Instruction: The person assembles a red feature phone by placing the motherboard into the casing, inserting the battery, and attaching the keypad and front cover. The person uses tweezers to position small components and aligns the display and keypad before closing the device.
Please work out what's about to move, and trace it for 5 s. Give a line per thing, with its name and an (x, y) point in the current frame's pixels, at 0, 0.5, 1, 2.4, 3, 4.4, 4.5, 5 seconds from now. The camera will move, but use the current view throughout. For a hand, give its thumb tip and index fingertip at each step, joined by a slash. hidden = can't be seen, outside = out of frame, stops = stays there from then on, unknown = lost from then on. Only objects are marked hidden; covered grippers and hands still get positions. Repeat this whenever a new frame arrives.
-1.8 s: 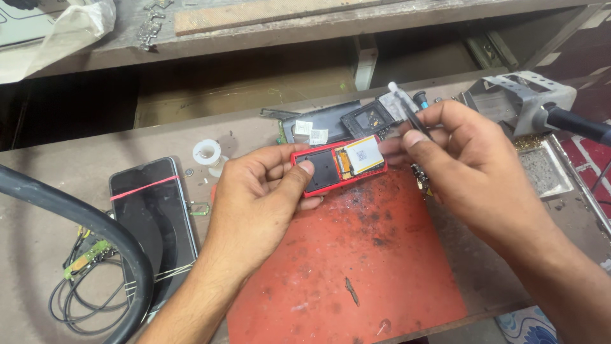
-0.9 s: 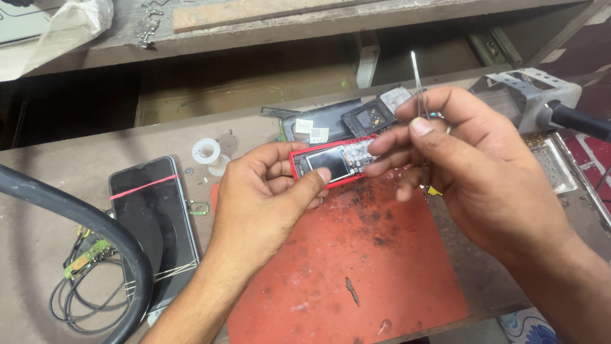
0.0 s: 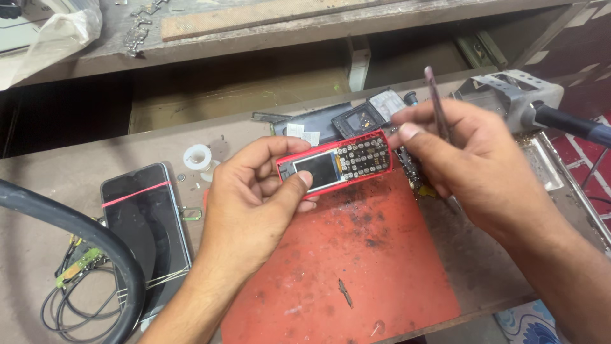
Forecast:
red feature phone: (334, 165) (339, 165) (344, 169) (346, 172) (344, 171) (319, 165) (324, 178) (323, 193)
metal tweezers: (441, 129) (427, 137) (445, 137) (405, 133) (409, 127) (419, 137) (414, 137) (389, 164)
left hand: (304, 177)/(305, 147) (308, 179)/(311, 147) (315, 184)/(318, 154) (320, 184)/(324, 154) (315, 183)/(322, 154) (291, 166)/(296, 142) (300, 180)/(302, 152) (315, 224)/(299, 175)
right hand: (410, 132)/(397, 123) (387, 166)/(383, 151) (389, 165)/(387, 152) (388, 155)/(372, 151) (398, 147)/(373, 138) (422, 143)/(423, 127) (423, 143)/(424, 129) (399, 170)/(401, 156)

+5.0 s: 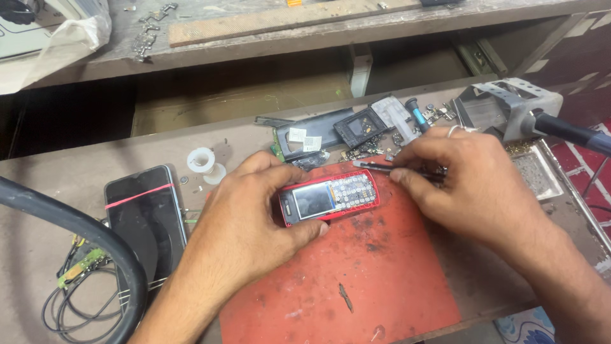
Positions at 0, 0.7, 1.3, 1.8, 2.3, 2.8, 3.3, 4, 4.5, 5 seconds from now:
red feature phone: (328, 198) (328, 196) (346, 194) stops
white and silver keypad dome sheet: (309, 161) (309, 161) (309, 161) (330, 162) (350, 163) (371, 165) (354, 165) (378, 194) (384, 177) (378, 176)
left hand: (319, 229)/(303, 180) (322, 211)/(311, 163) (198, 116)/(188, 96) (328, 151)/(343, 150) (329, 148)/(336, 156) (354, 146)/(356, 139) (339, 155)/(337, 128) (357, 179)/(359, 146) (360, 167)/(356, 143) (363, 167)/(356, 142)
right hand: (402, 175)/(404, 162) (394, 172)/(392, 153) (468, 128)/(475, 111) (456, 152)/(463, 123) (450, 149)/(458, 120) (386, 183)/(375, 149) (372, 168)/(367, 166) (381, 175)/(375, 172) (404, 147)/(389, 143) (390, 169)/(397, 109)

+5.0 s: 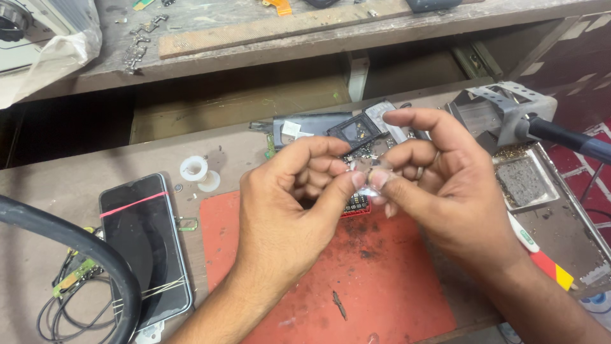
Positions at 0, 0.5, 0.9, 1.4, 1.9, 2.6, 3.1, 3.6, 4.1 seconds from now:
white and silver keypad dome sheet: (368, 183) (364, 187) (369, 187) (375, 178) (374, 170) (378, 186) (371, 178) (376, 184) (371, 190)
left hand: (352, 175)/(345, 149) (340, 173)/(333, 145) (349, 180)/(338, 160) (355, 177)/(355, 150) (347, 175)/(349, 168) (358, 185)/(354, 147) (354, 181)/(346, 137) (346, 176)/(343, 137) (344, 172)/(343, 140)
right hand: (380, 177)/(386, 116) (381, 184)/(398, 117) (379, 192)/(399, 112) (389, 186)/(387, 156) (378, 190)/(377, 168) (408, 187)/(404, 180) (388, 193)/(379, 163) (386, 192)/(376, 170) (380, 184)/(372, 173)

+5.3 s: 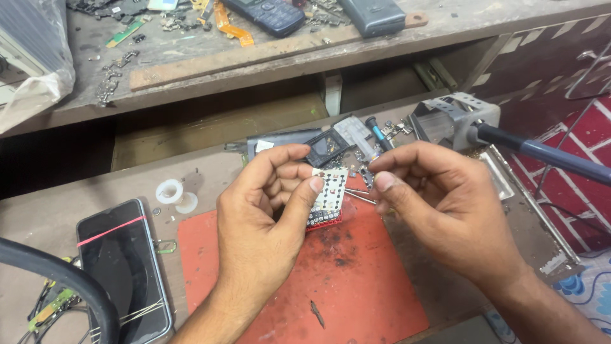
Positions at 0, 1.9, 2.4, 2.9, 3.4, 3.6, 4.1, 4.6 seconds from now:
white and silver keypad dome sheet: (328, 189) (381, 174) (373, 177) (370, 185) (358, 211) (350, 241) (357, 262) (362, 244)
small thin blade: hidden hidden hidden hidden hidden hidden (381, 231) (395, 227)
left hand: (315, 180)/(309, 151) (366, 163)/(361, 125) (360, 164)/(357, 127) (353, 171)/(353, 140) (337, 200)/(340, 160) (336, 227)/(344, 187) (347, 251)/(365, 225) (348, 248)/(395, 195)

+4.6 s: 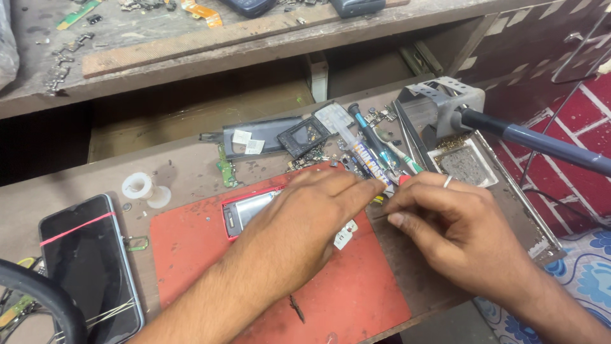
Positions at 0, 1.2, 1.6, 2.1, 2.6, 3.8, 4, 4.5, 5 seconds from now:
white and silver keypad dome sheet: (345, 233) (337, 234) (337, 234) (339, 234) (341, 233) (341, 238) (340, 239) (340, 237) (336, 243)
small thin blade: (379, 215) (350, 226) (352, 226) (371, 213) (365, 204) (351, 236) (352, 238) (359, 244) hidden
left hand: (330, 237)/(377, 183) (322, 243)/(340, 236) (324, 240)/(347, 230) (325, 240)/(345, 229) (337, 237)/(341, 229) (338, 245)/(337, 231) (338, 244)/(339, 229) (335, 245)/(336, 228) (336, 253)/(335, 232)
right hand: (396, 217)/(389, 208) (374, 232)/(360, 224) (378, 231)/(365, 221) (404, 216)/(388, 205) (394, 218)/(378, 203) (360, 257)/(367, 252) (360, 260)/(372, 261) (375, 264)/(378, 257) (393, 221)/(383, 209)

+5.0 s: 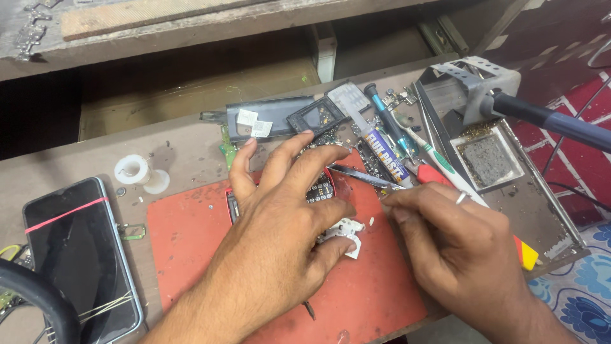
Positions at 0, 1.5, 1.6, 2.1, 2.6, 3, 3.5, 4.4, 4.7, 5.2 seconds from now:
red feature phone: (318, 192) (318, 192) (318, 192) (318, 192) (318, 192) (318, 192) (318, 192) (289, 201) (285, 200) (283, 201)
white and silver keypad dome sheet: (346, 236) (364, 238) (358, 218) (352, 213) (326, 186) (310, 177) (318, 165) (328, 177) (312, 193) (307, 197)
left hand: (345, 246)/(345, 224) (362, 225)/(361, 200) (362, 231)/(364, 183) (347, 223)/(348, 191) (313, 176)/(311, 178) (297, 169)/(297, 163) (299, 178)/(294, 167) (279, 212)/(270, 185) (277, 209)/(282, 183) (279, 210)/(282, 184)
right hand: (405, 214)/(395, 202) (382, 232)/(374, 227) (387, 230)/(378, 227) (410, 205)/(388, 201) (409, 170)/(406, 160) (388, 158)/(381, 125) (351, 168)/(343, 166) (351, 176)/(342, 171) (333, 187)/(322, 160) (329, 193)/(337, 131)

